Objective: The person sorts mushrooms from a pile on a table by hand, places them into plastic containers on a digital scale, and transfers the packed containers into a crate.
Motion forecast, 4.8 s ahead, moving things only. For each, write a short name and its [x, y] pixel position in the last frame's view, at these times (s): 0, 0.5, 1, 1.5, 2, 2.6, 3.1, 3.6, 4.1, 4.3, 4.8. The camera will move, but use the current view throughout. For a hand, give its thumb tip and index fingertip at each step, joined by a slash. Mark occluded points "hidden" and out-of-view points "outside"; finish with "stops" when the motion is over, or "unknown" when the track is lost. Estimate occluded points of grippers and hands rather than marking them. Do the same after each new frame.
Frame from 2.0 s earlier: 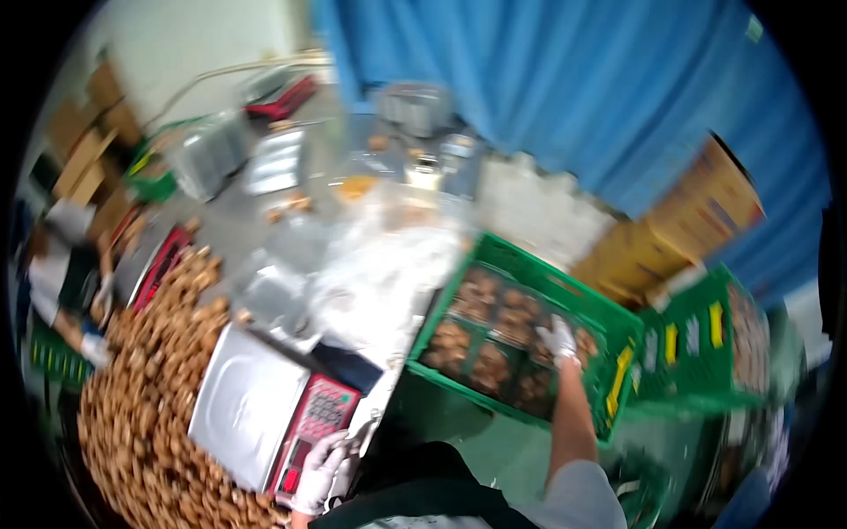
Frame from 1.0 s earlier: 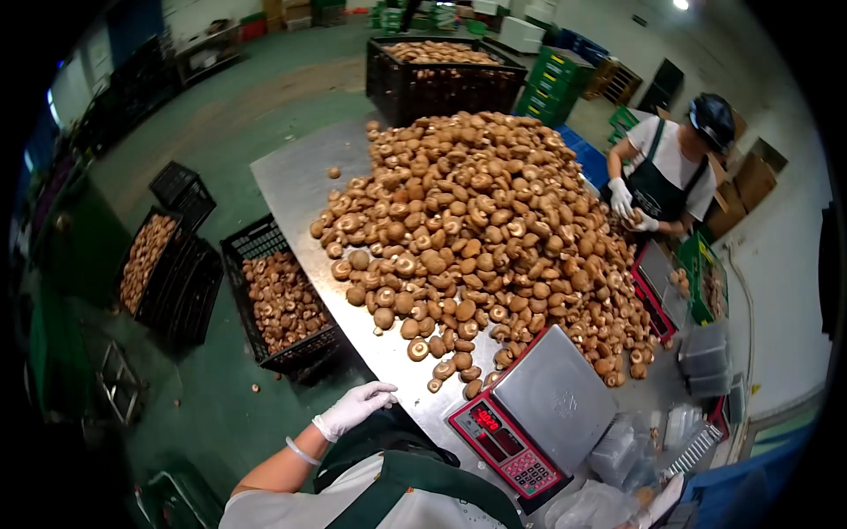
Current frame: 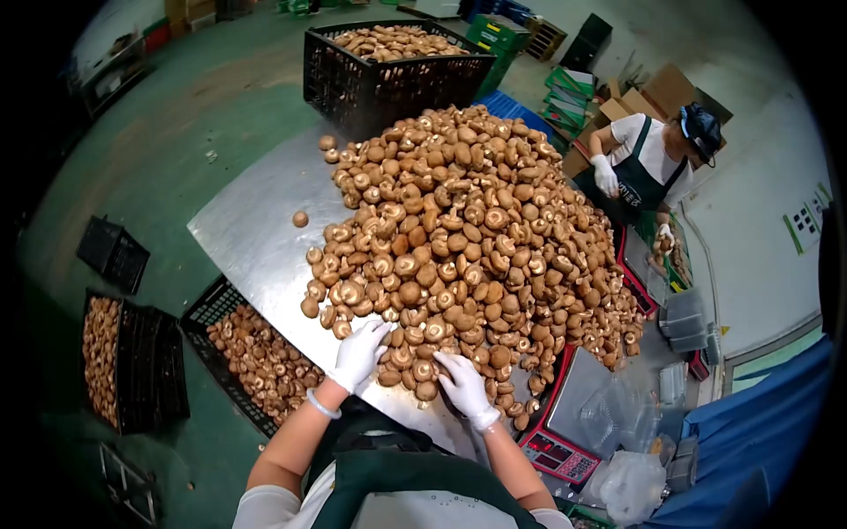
small handful of brown mushrooms: hidden [440, 331] [460, 361] [604, 414] stops
bunch of brown mushrooms: hidden hidden hidden hidden hidden hidden [324, 291] [334, 281] [337, 293] [329, 297] [294, 291]
left hand: [384, 348]/[387, 324] [379, 335]/[379, 308] [453, 376]/[461, 340] [447, 405]/[451, 381] [376, 392]/[373, 365] [328, 338]/[341, 338] [337, 292]/[334, 276] [327, 272]/[343, 256] [315, 263]/[349, 273] [309, 263]/[340, 274] [261, 264]/[307, 272]
right hand: [443, 376]/[441, 354] [430, 340]/[438, 307] [462, 360]/[468, 333] [602, 421]/[628, 400] [407, 312]/[411, 283] [391, 283]/[393, 250] [416, 306]/[420, 291] [426, 245]/[420, 244] [348, 268]/[356, 241] [322, 288]/[330, 254] [423, 223]/[428, 215]

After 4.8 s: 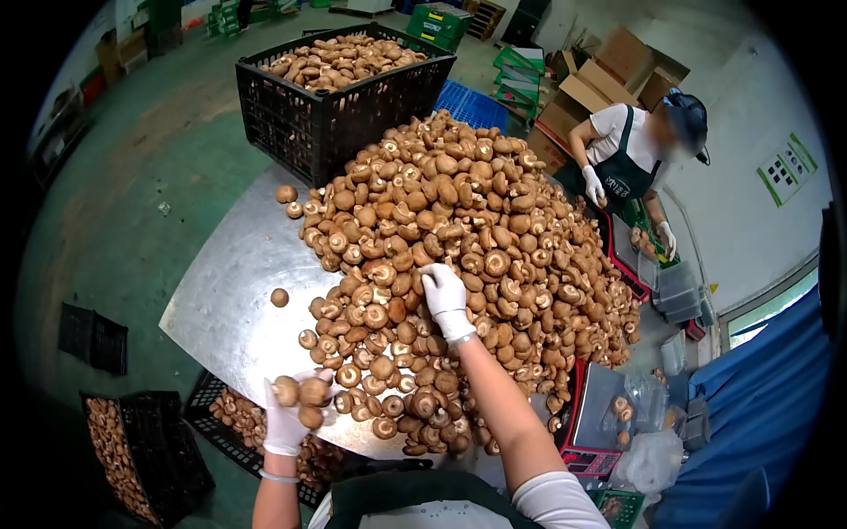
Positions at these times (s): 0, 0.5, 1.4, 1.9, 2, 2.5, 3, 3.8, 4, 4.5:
bunch of brown mushrooms: [303, 397] [358, 387] [350, 416] [342, 412] [347, 411] [358, 392] [416, 399] [628, 410] [628, 425] [625, 426]
handful of brown mushrooms: hidden hidden hidden hidden [454, 267] [449, 272] [484, 352] [654, 422] [648, 430] [649, 434]
left hand: [258, 377]/[310, 372] [327, 355]/[368, 361] [325, 377]/[367, 380] [311, 381]/[351, 380] [318, 379]/[358, 380] [333, 360]/[368, 360] [396, 369]/[432, 367] [650, 409]/[648, 393] [643, 424]/[649, 410] [637, 450]/[650, 428]
right hand: [419, 282]/[422, 271] [414, 281]/[421, 265] [376, 425]/[376, 423] [438, 293]/[450, 262] [440, 284]/[451, 259] [449, 280]/[453, 268] [508, 348]/[478, 338] [652, 430]/[657, 420] [658, 428]/[657, 419] [667, 428]/[654, 416]

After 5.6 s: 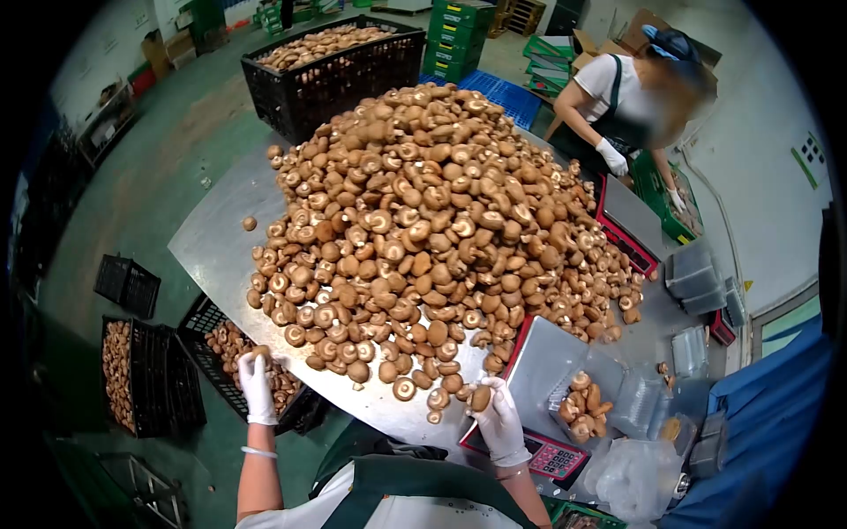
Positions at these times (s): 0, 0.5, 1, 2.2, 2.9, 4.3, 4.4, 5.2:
few brown shiitake mushrooms: hidden hidden hidden [425, 349] [440, 401] [621, 418] stops
brown mushroom with white stem: hidden hidden hidden hidden hidden [570, 373] [570, 373] [527, 418]
left hand: [260, 357]/[256, 352] [345, 303]/[341, 275] [269, 312]/[264, 290] [354, 299]/[362, 284] [424, 336]/[423, 313] [570, 376]/[569, 354] [570, 373]/[569, 352] [541, 394]/[543, 398]
right hand: [496, 391]/[483, 385] [390, 304]/[387, 300] [313, 327]/[320, 295] [443, 336]/[432, 325] [442, 395]/[445, 378] [641, 426]/[645, 409] [599, 418]/[619, 395] [623, 431]/[629, 423]

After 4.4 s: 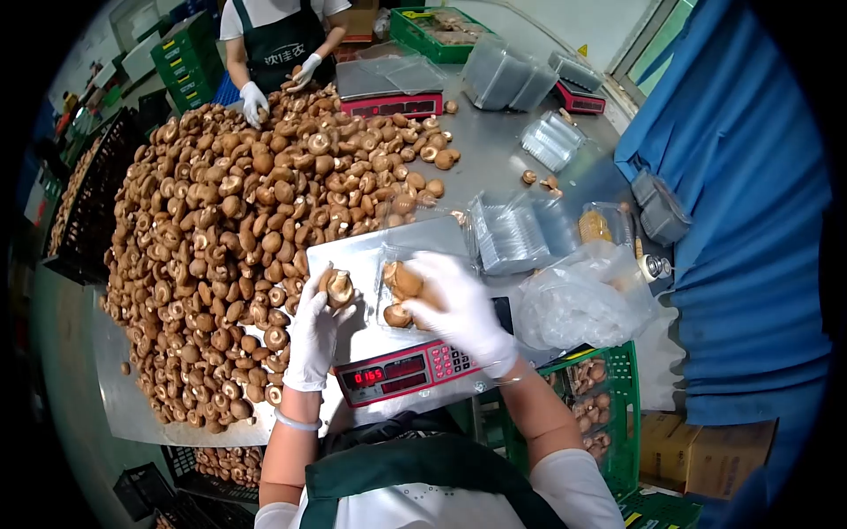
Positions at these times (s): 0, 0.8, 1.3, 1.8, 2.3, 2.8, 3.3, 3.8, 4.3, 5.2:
clear plastic clamshell container: [418, 291] [418, 291] [450, 296] [621, 469] [643, 465] hidden hidden hidden hidden hidden
clear plastic clamshell container: [508, 235] [508, 235] [508, 235] [508, 235] [508, 235] [506, 238] [411, 307] [371, 311] stops
brown mushroom with white stem: [337, 287] [353, 354] [405, 363] [457, 370] [440, 376] [346, 360] [328, 358] hidden hidden hidden
left hand: [322, 293]/[328, 267] [343, 323]/[358, 322] [393, 338]/[390, 336] [472, 340]/[478, 346] [420, 347]/[449, 357] [326, 359]/[342, 339] [309, 362]/[321, 337] [188, 449]/[175, 444] [191, 359]/[178, 352] [182, 378]/[175, 362]
right hand: [413, 306]/[414, 265] [476, 291]/[485, 274] [508, 335]/[502, 337] [640, 481]/[638, 483] [573, 298]/[574, 293] [511, 239]/[518, 246] [437, 351]/[444, 345] [338, 358]/[327, 339] [205, 371]/[198, 353] [215, 332]/[206, 332]

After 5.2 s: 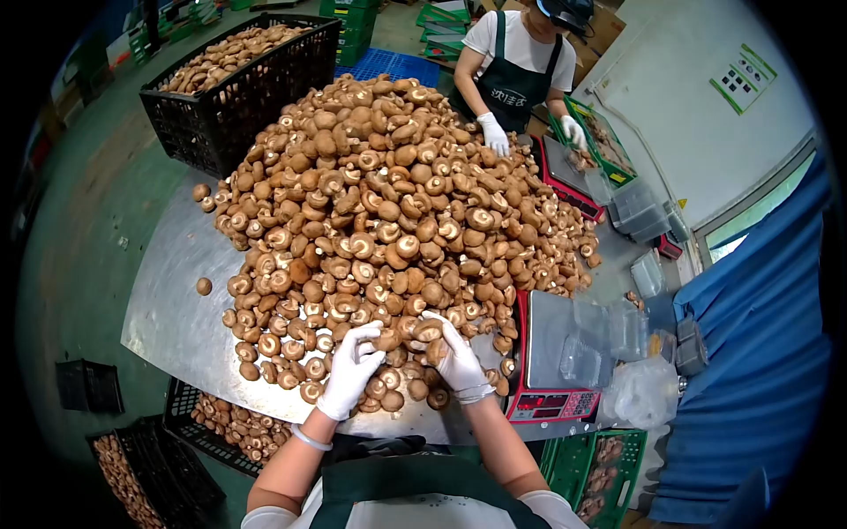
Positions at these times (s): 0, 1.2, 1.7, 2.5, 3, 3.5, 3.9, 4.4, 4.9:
pair of brown mushrooms: [431, 339] hidden hidden [582, 341] stops

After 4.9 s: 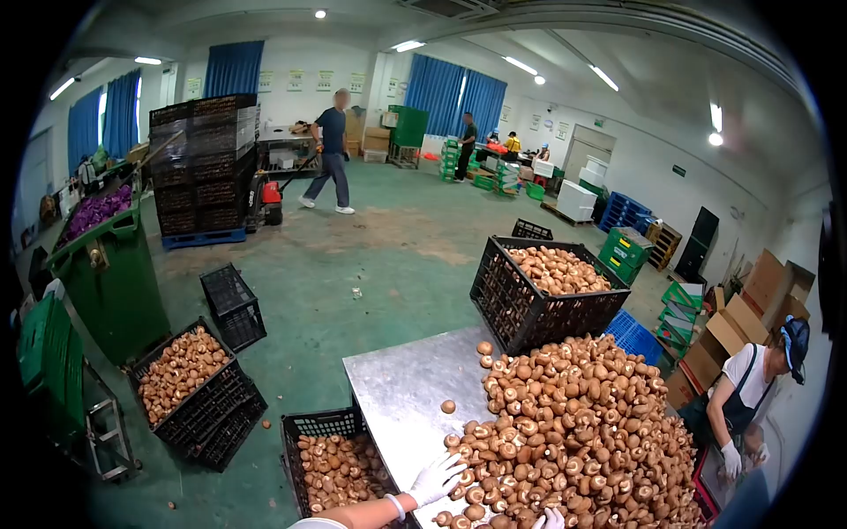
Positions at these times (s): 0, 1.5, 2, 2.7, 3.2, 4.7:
left hand: [458, 478]/[463, 466] [458, 478]/[465, 467] [456, 475]/[465, 465] [492, 520]/[500, 511] [492, 520]/[501, 504] [384, 496]/[391, 481]
right hand: [548, 517]/[553, 508] [540, 518]/[545, 512] [532, 522]/[538, 514] outside outside [463, 517]/[474, 508]

